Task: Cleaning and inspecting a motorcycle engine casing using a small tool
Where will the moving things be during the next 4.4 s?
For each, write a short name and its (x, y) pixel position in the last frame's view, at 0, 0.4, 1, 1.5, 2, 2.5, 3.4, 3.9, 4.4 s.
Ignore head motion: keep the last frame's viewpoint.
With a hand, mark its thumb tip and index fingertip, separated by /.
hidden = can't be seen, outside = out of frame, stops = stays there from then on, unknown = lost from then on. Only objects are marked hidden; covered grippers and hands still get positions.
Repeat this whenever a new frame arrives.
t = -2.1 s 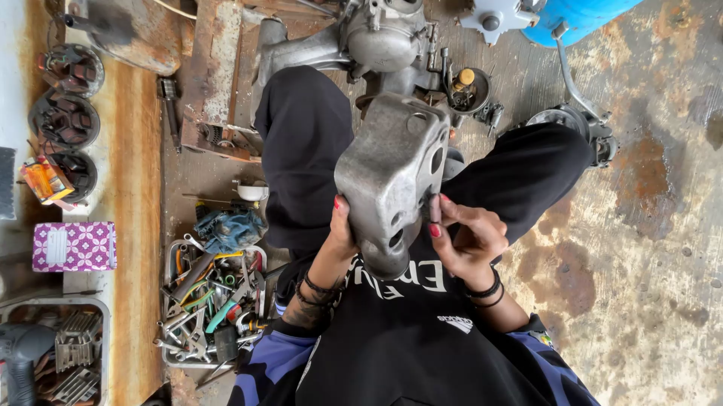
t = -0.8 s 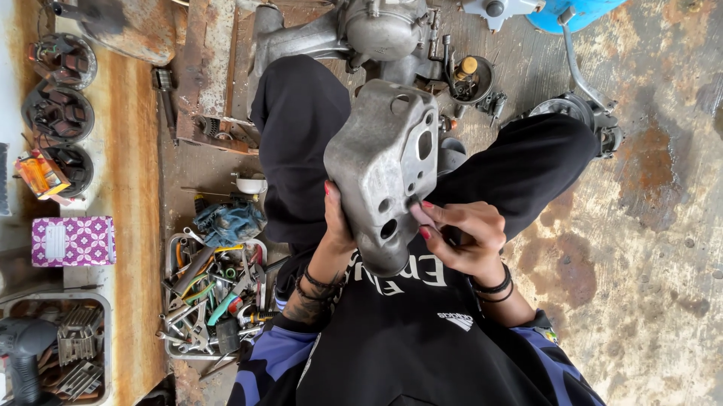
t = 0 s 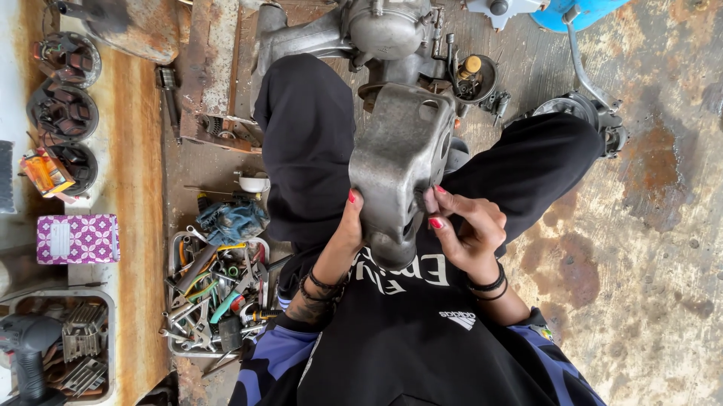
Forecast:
gray cast aluminum casing: (401, 171) (410, 169) (408, 170) (401, 165) (407, 174) (410, 182) (419, 199) stops
small pinkish-brown abrasive stick: (430, 201) (442, 193) (448, 183) (434, 196) (450, 188) (457, 198) (507, 180) (487, 204) (497, 196)
left hand: (353, 191)/(367, 171) (372, 197)/(378, 165) (370, 201)/(369, 165) (366, 197)/(369, 158) (362, 213)/(373, 171) (352, 218)/(378, 181) (358, 221)/(389, 187) (363, 224)/(390, 190) (362, 223)/(391, 196)
right hand: (432, 213)/(433, 186) (444, 206)/(453, 179) (446, 195)/(459, 174) (435, 208)/(446, 188) (448, 202)/(455, 180) (458, 212)/(460, 193) (519, 165)/(523, 163) (501, 184)/(502, 198) (515, 173)/(517, 189)

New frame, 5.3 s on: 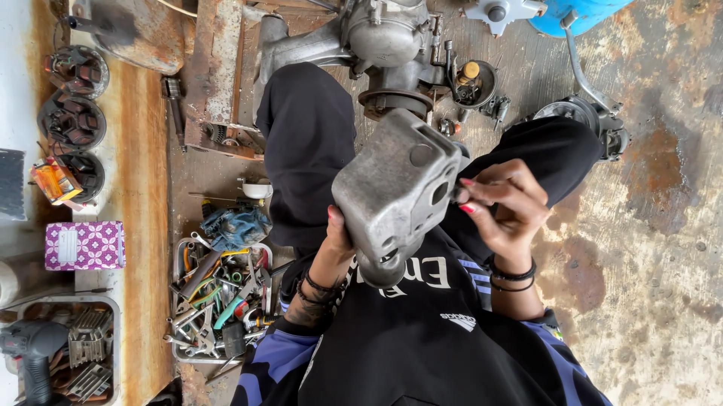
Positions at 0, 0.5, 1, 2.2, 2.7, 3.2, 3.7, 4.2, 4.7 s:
gray cast aluminum casing: (395, 192) (397, 176) (397, 170) (387, 174) (382, 170) (376, 159) (344, 130) (372, 147) (391, 148)
small pinkish-brown abrasive stick: (461, 195) (427, 211) (428, 200) (440, 191) (416, 200) (413, 201) (409, 213) (420, 212) (440, 184)
left hand: (344, 211)/(382, 193) (370, 199)/(384, 165) (363, 195)/(364, 170) (329, 161)/(376, 152) (332, 164)/(369, 151) (332, 165)/(358, 151) (330, 157)/(347, 142) (338, 153)/(376, 134) (381, 185)/(367, 132)
right hand: (461, 204)/(466, 188) (430, 216)/(432, 202) (423, 216)/(433, 198) (449, 197)/(450, 194) (436, 205)/(425, 200) (430, 210)/(424, 209) (421, 215)/(415, 209) (416, 236)/(429, 172) (397, 230)/(440, 158)

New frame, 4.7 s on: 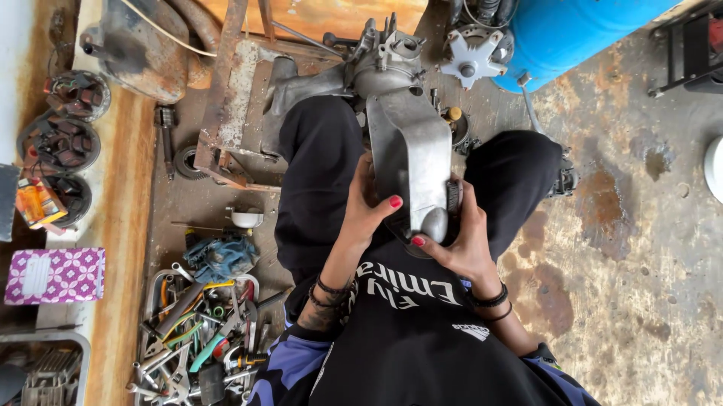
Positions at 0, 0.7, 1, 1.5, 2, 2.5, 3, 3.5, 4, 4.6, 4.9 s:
gray cast aluminum casing: (410, 167) (423, 140) (420, 139) (429, 122) (412, 151) (402, 156) (407, 150) (400, 155) (398, 144) (393, 155) (398, 175)
small pinkish-brown abrasive stick: (454, 198) (451, 159) (482, 139) (470, 140) (451, 138) (432, 141) (444, 121) (433, 120) (434, 136) (437, 130) (456, 115)
left hand: (402, 199)/(386, 153) (399, 160)/(394, 121) (394, 155)/(413, 133) (404, 108)/(439, 101) (365, 134)/(397, 133) (358, 137)/(389, 140) (369, 129)/(405, 132) (364, 140)/(401, 140) (379, 142)/(387, 130) (389, 187)/(355, 146) (387, 196)/(361, 162)
right hand: (416, 241)/(452, 177) (453, 176)/(463, 157) (482, 156)/(491, 143) (472, 159)/(480, 132) (462, 152)/(460, 137) (447, 153)/(442, 146) (452, 136)/(454, 114) (435, 138)/(436, 108) (435, 154)/(439, 124) (438, 148)/(439, 120) (458, 133)/(460, 102)

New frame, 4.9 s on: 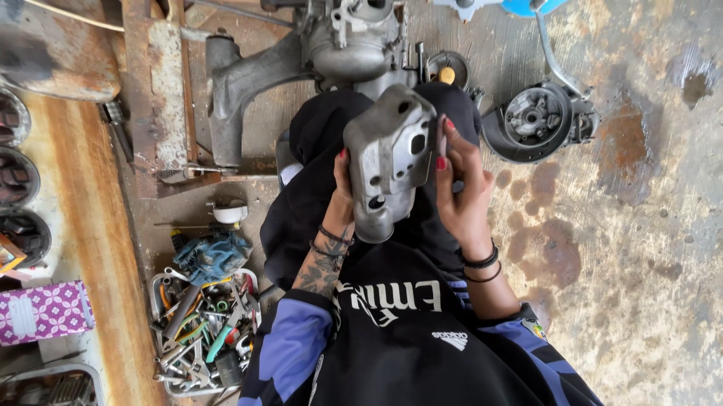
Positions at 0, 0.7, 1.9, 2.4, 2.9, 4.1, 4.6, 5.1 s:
gray cast aluminum casing: (387, 159) (392, 154) (387, 154) (394, 152) (391, 149) (381, 141) (375, 141) (365, 137)
small pinkish-brown abrasive stick: (441, 136) (415, 160) (415, 148) (409, 144) (407, 136) (378, 164) (419, 151) (389, 169)
left hand: (378, 184)/(343, 150) (359, 145)/(377, 145) (349, 142)/(369, 134) (364, 147)/(373, 144) (366, 140)/(386, 138) (379, 168)/(341, 136) (365, 157)/(332, 121) (369, 166)/(323, 135)
right hand: (445, 158)/(444, 121) (414, 180)/(415, 147) (417, 164)/(415, 132) (413, 164)/(409, 130) (411, 156)/(403, 119) (388, 188)/(377, 164) (424, 168)/(417, 140) (393, 188)/(385, 176)

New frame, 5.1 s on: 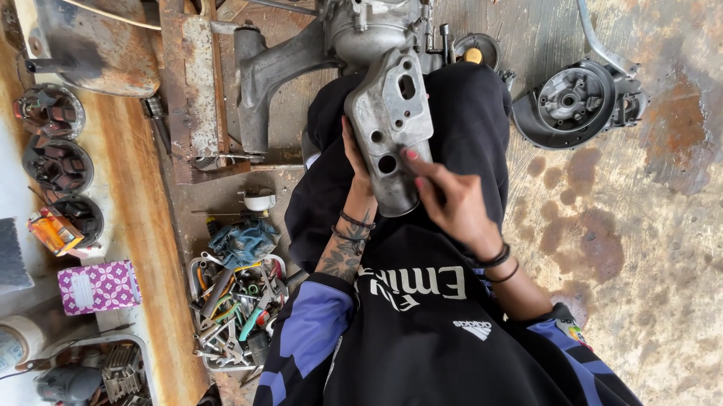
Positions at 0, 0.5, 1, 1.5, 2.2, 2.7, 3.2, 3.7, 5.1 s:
small pinkish-brown abrasive stick: (409, 158) (421, 149) (426, 153) (423, 153) (412, 186) (412, 175) (407, 164) (416, 189) (413, 172)
left hand: (393, 158)/(348, 128) (395, 176)/(362, 123) (395, 172)/(390, 96) (368, 172)/(408, 86) (348, 133)/(413, 87) (357, 151)/(388, 95) (369, 139)/(338, 106) (336, 113)/(400, 75) (336, 107)/(402, 81)
right hand: (414, 177)/(406, 165) (439, 151)/(443, 148) (443, 152)/(447, 152) (444, 153)/(444, 149) (425, 188)/(425, 184) (430, 178)/(429, 175) (421, 174)/(422, 167) (429, 202)/(434, 200) (429, 175)/(428, 170)

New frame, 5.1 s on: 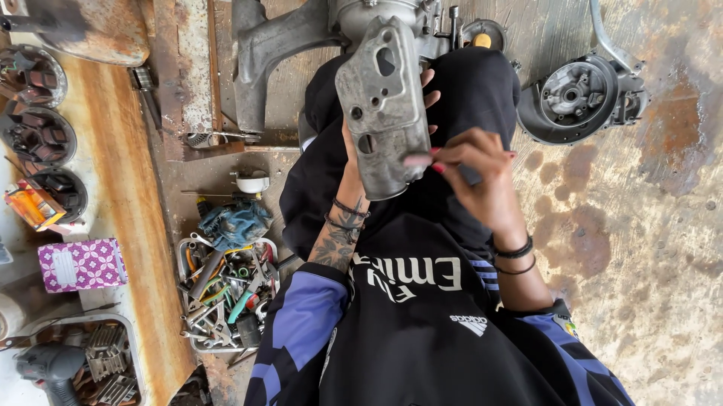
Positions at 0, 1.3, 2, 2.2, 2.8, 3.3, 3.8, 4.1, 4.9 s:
gray cast aluminum casing: (382, 108) (378, 107) (375, 105) (374, 106) (356, 127) (386, 139) (382, 145) (396, 146) (375, 147)
small pinkish-brown abrasive stick: (418, 160) (419, 176) (410, 179) (409, 185) (446, 213) (442, 230) (458, 202) (460, 216) (431, 247)
left hand: (339, 87)/(409, 62) (341, 74)/(418, 48) (334, 68)/(417, 40) (331, 67)/(414, 39) (309, 153)/(325, 120) (339, 180)/(356, 141) (330, 186)/(352, 150) (344, 195)/(363, 156) (328, 192)/(340, 154)
right hand: (434, 164)/(434, 159) (435, 172)/(437, 166) (419, 182)/(427, 177) (418, 190)/(427, 186) (454, 219)/(464, 214) (439, 245)/(459, 213) (457, 225)/(477, 189) (467, 225)/(469, 213) (449, 251)/(440, 238)

